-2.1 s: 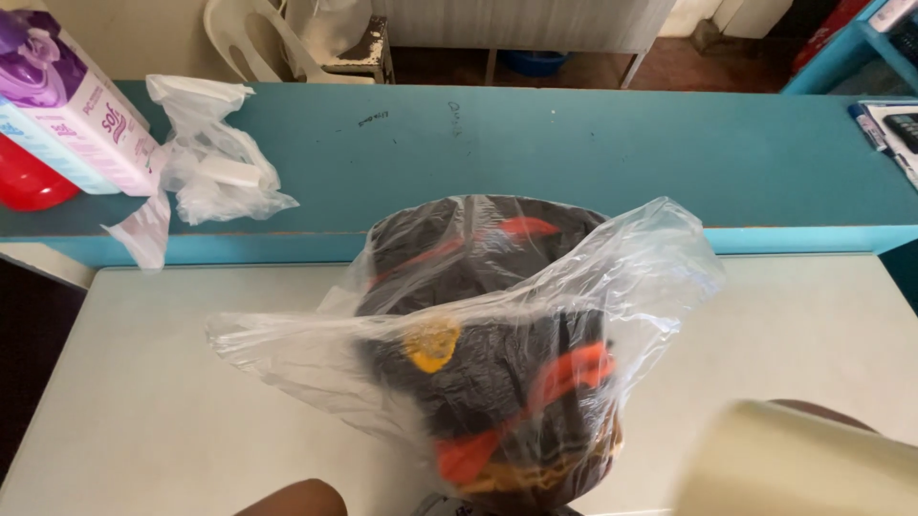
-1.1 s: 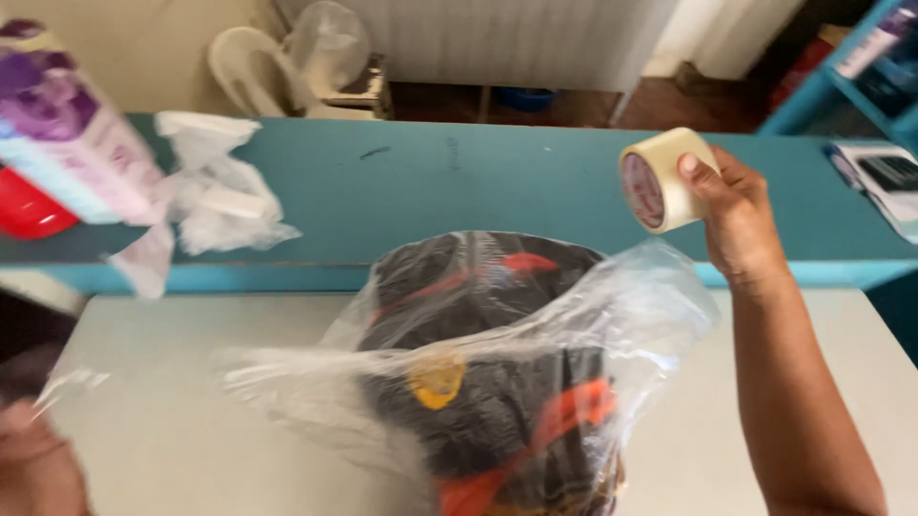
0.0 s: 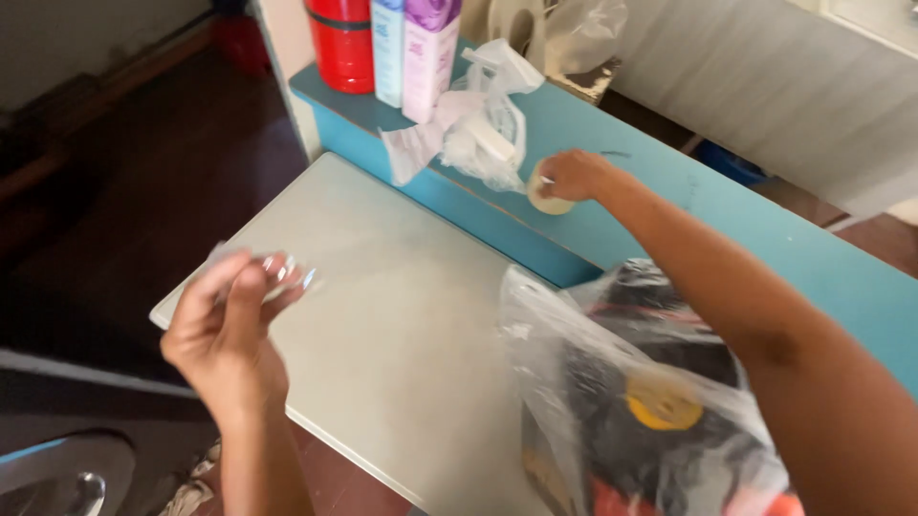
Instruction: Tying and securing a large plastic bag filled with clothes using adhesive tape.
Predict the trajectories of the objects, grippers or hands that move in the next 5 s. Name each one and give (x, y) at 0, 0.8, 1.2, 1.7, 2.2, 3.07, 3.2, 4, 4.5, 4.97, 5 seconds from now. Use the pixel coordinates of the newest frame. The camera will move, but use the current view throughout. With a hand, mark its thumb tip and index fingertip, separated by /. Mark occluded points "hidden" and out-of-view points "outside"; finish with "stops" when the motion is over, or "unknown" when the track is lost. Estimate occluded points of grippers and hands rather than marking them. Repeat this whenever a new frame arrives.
clear plastic bag of clothes: (645, 409) (645, 409) (645, 409) (645, 409) (645, 409) (645, 409) (645, 409) (645, 409) (655, 404) (669, 400) (671, 399)
strip of clear tape: (280, 269) hidden outside outside (911, 446) (910, 431) (899, 420) stops
left hand: (245, 272)/(242, 256) outside outside outside (848, 372)/(846, 371) (838, 369)/(802, 300) (831, 360)/(782, 306) outside/(848, 508) (724, 458)/(700, 373) (795, 469)/(703, 447) (798, 465)/(706, 448)
right hand: (537, 198)/(543, 182) (841, 454)/outside outside outside (837, 494)/(810, 473) (765, 451)/(742, 433) (747, 442)/(728, 428) outside (776, 494)/(856, 399) (835, 476)/(841, 485) (844, 486)/(841, 494)

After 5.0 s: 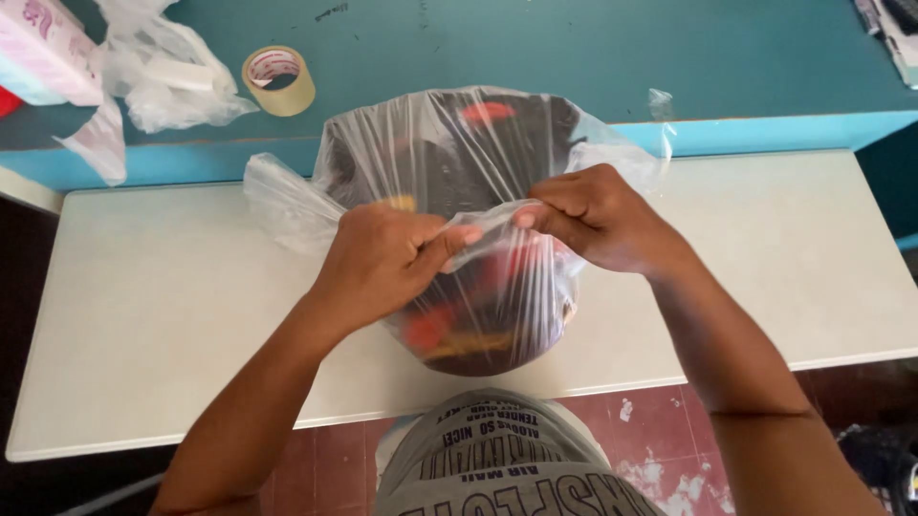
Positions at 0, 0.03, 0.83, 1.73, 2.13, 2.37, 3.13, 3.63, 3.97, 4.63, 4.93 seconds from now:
clear plastic bag of clothes: (452, 229) (452, 227) (434, 227) (455, 237) (446, 234) (440, 245) (464, 225) (440, 240) (464, 239) (463, 247) (463, 247)
left hand: (473, 236)/(427, 258) (473, 232)/(429, 258) (426, 336)/(367, 354) (458, 250)/(452, 191) (575, 250)/(552, 170) (547, 280)/(544, 193) (473, 217)/(488, 177) (432, 159)/(428, 150) (464, 199)/(441, 204) (414, 265)/(374, 284) (211, 222)/(194, 238)
right hand: (522, 221)/(538, 224) (523, 226)/(535, 231) (533, 267)/(508, 187) (514, 101)/(529, 97) (524, 92)/(531, 90) (517, 96)/(538, 94) (484, 349)/(489, 250) (449, 322)/(469, 304) (527, 399)/(524, 327) (470, 229)/(476, 217) (469, 227)/(482, 216)

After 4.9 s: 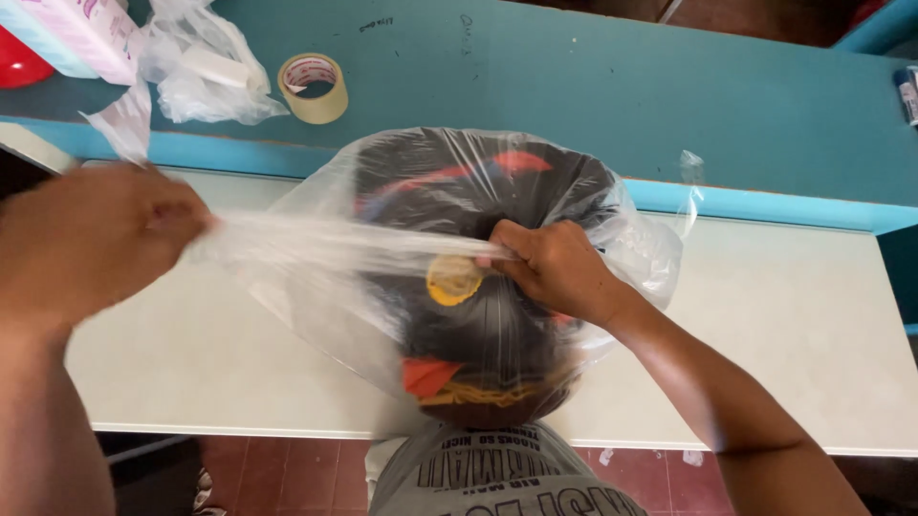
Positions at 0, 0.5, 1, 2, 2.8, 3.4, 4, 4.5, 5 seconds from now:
left hand: (225, 228)/(204, 241) (479, 276)/(463, 256) (482, 261)/(444, 273) (469, 256)/(454, 272) (483, 310)/(474, 235) (473, 313)/(457, 286) (462, 283)/(447, 284) (462, 277)/(450, 289) (466, 141)/(458, 108)
right hand: (487, 264)/(503, 255) (490, 259)/(495, 244) (497, 261)/(501, 231) (461, 281)/(484, 260) (477, 257)/(491, 279) (487, 265)/(503, 287) (545, 275)/(554, 256) (476, 289)/(495, 286) (477, 286)/(507, 288)

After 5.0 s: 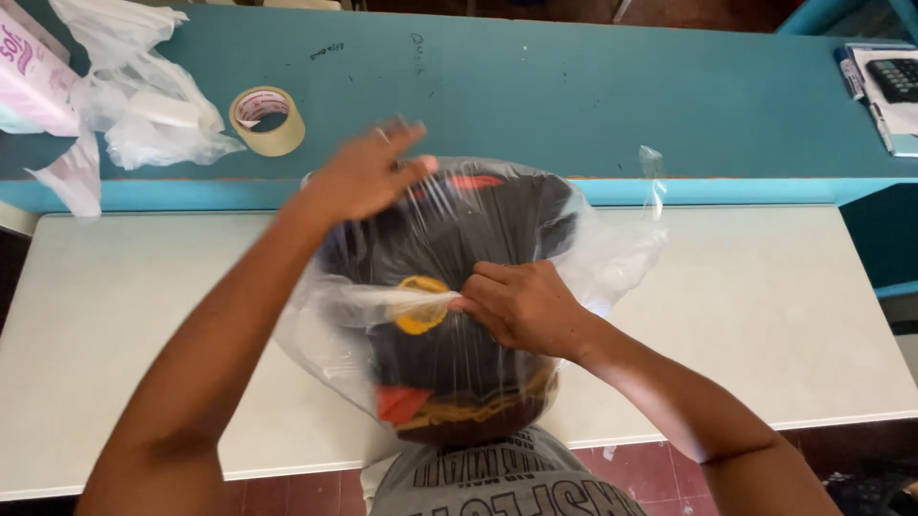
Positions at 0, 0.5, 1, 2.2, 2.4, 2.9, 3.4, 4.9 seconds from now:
strip of clear tape: (654, 182) (654, 182) (654, 182) (654, 182) (654, 182) (654, 182) (654, 182) (667, 202)
left hand: (428, 163)/(417, 130) (437, 210)/(429, 186) (445, 299)/(427, 281) (449, 297)/(421, 310) (448, 300)/(423, 311) (446, 294)/(431, 298) (453, 364)/(455, 319) (446, 365)/(441, 327)
right hand: (454, 306)/(484, 305) (453, 331)/(472, 316) (453, 303)/(472, 298) (658, 199)/(661, 202) (642, 217)/(635, 212) (455, 303)/(471, 296) (460, 309)/(472, 307) (655, 161)/(655, 161)

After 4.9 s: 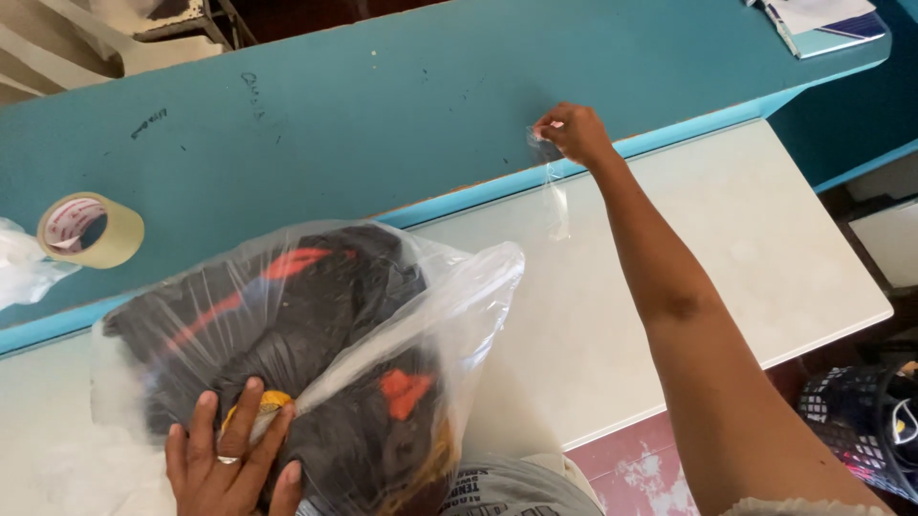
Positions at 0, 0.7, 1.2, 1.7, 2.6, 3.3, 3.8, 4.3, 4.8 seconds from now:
clear plastic bag of clothes: (294, 373) (288, 391) (295, 390) (277, 389) (267, 394) (265, 386) (262, 385) (259, 389) (268, 396)
strip of clear tape: (551, 179) (555, 170) (603, 249) outside (239, 474) (275, 418) (288, 403) (300, 383) (316, 358)
left hand: (294, 458)/(286, 413) (282, 461)/(275, 414) (291, 444)/(283, 401) (269, 426)/(285, 384) (261, 430)/(287, 389) (325, 461)/(282, 389) (319, 458)/(278, 387) (316, 462)/(278, 393) (321, 466)/(284, 398)
right hand: (538, 131)/(538, 130) (596, 114)/(609, 109) (715, 180)/(732, 183) (571, 459)/(594, 445) (230, 363)/(228, 360) (223, 323)/(225, 318) (220, 319)/(222, 306) (241, 308)/(245, 291) (246, 252)/(251, 241)

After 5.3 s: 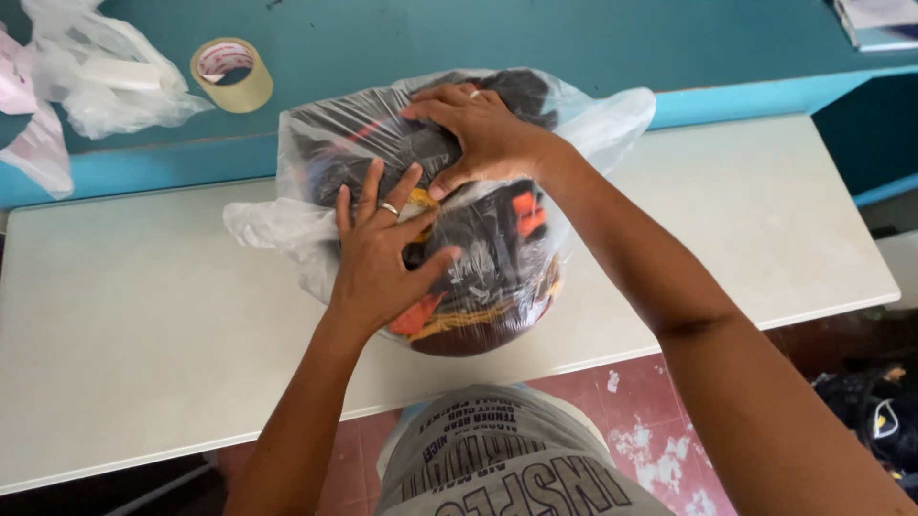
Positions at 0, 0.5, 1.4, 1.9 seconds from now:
clear plastic bag of clothes: (435, 208) (431, 205) (440, 193) (458, 222)
strip of clear tape: (448, 208) (450, 209) (463, 218) (463, 218)
left hand: (456, 258)/(435, 216) (444, 221)/(443, 208) (442, 219)/(452, 202) (464, 235)/(459, 172)
right hand: (441, 203)/(403, 115) (437, 195)/(413, 112) (471, 306)/(479, 264) (631, 194)/(619, 174)

